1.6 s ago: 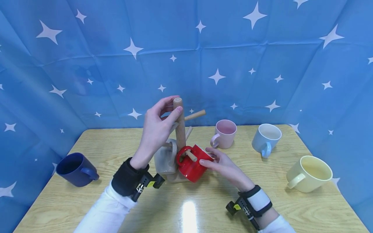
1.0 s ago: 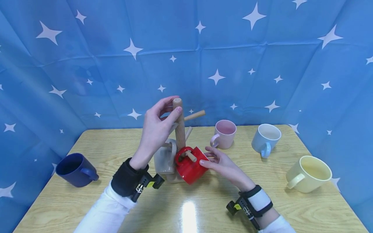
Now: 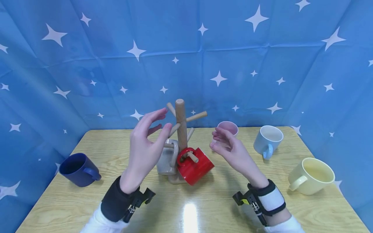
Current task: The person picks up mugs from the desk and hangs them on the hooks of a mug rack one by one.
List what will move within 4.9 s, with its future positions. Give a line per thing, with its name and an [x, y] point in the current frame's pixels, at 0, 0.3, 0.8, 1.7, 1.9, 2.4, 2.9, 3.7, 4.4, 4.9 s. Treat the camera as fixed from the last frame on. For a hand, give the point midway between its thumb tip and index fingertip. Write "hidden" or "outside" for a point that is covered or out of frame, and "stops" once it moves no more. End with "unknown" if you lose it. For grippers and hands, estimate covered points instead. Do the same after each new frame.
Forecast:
red mug: [196, 166] [196, 166] [196, 166] [196, 166] [196, 166] [190, 169] [186, 171] [182, 172] [179, 172] [179, 171]
left hand: [168, 118] [168, 127] [174, 129] [178, 130] [178, 131] [170, 128] [166, 126] [165, 121] [166, 117] [162, 121]
right hand: [212, 137] [207, 124] [196, 114] [194, 117] [194, 116] [194, 120] [194, 124] [193, 129] [190, 134] [202, 115]

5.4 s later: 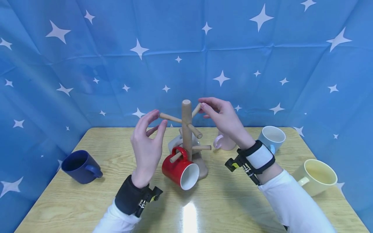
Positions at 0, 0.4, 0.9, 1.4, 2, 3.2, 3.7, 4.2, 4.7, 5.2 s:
red mug: [181, 170] [181, 170] [176, 166] [178, 162] [174, 162] stops
pink mug: [226, 141] [226, 141] [226, 141] [226, 141] [226, 141] [226, 141] [226, 141] [222, 132] [221, 134] [221, 135]
left hand: [163, 118] [165, 115] [166, 108] [171, 106] [167, 107] [161, 140] stops
right hand: [199, 104] [196, 106] [200, 108] [204, 109] [208, 110] [222, 138] [219, 140] [214, 143] [216, 146] [220, 148]

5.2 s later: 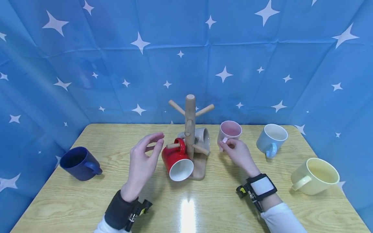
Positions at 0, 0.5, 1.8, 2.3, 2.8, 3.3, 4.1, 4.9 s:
pink mug: [230, 133] [231, 134] [237, 137] [240, 136] [240, 139] [233, 152] hidden hidden
left hand: [163, 139] [163, 139] [163, 138] [168, 143] [186, 150] [201, 152] [205, 152] [205, 158]
right hand: [221, 145] [229, 142] [253, 134] [257, 131] [259, 132] [249, 138] [227, 148] [221, 153]

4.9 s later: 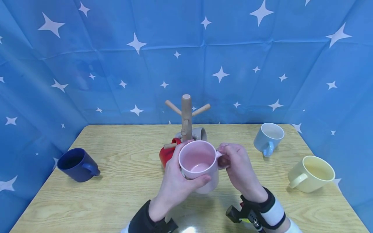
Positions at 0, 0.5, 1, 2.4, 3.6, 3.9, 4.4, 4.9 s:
pink mug: [199, 166] [197, 167] [193, 166] [189, 163] [208, 168] [211, 168] [209, 162] [210, 159]
left hand: [202, 157] [199, 157] [195, 152] [185, 151] [197, 161] [200, 163] [196, 160] [198, 159]
right hand: [218, 152] [215, 153] [214, 146] [193, 173] [216, 172] [219, 168] [216, 153] [222, 149]

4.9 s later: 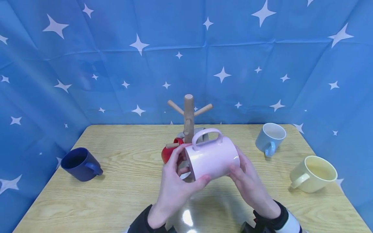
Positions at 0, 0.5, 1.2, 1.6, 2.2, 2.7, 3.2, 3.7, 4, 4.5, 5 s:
pink mug: [212, 159] [218, 159] [225, 156] [229, 157] [231, 157] [230, 159] [227, 161] [225, 163] [224, 163] [223, 163] [218, 163]
left hand: [200, 159] [208, 160] [208, 158] [194, 151] [173, 113] [180, 101] [189, 98] [192, 100] stops
right hand: [224, 149] [228, 148] [233, 144] [238, 144] [238, 143] [235, 147] [231, 149] [227, 150] [225, 151] [224, 151] [221, 151]

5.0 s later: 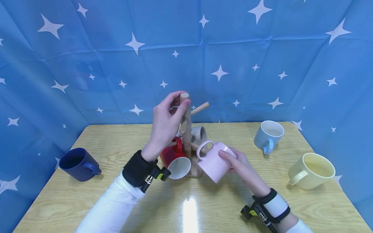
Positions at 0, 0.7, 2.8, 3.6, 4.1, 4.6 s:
pink mug: [216, 162] [209, 161] [201, 162] stops
right hand: [219, 149] [214, 149] [207, 154] [211, 151] [222, 148] [241, 140]

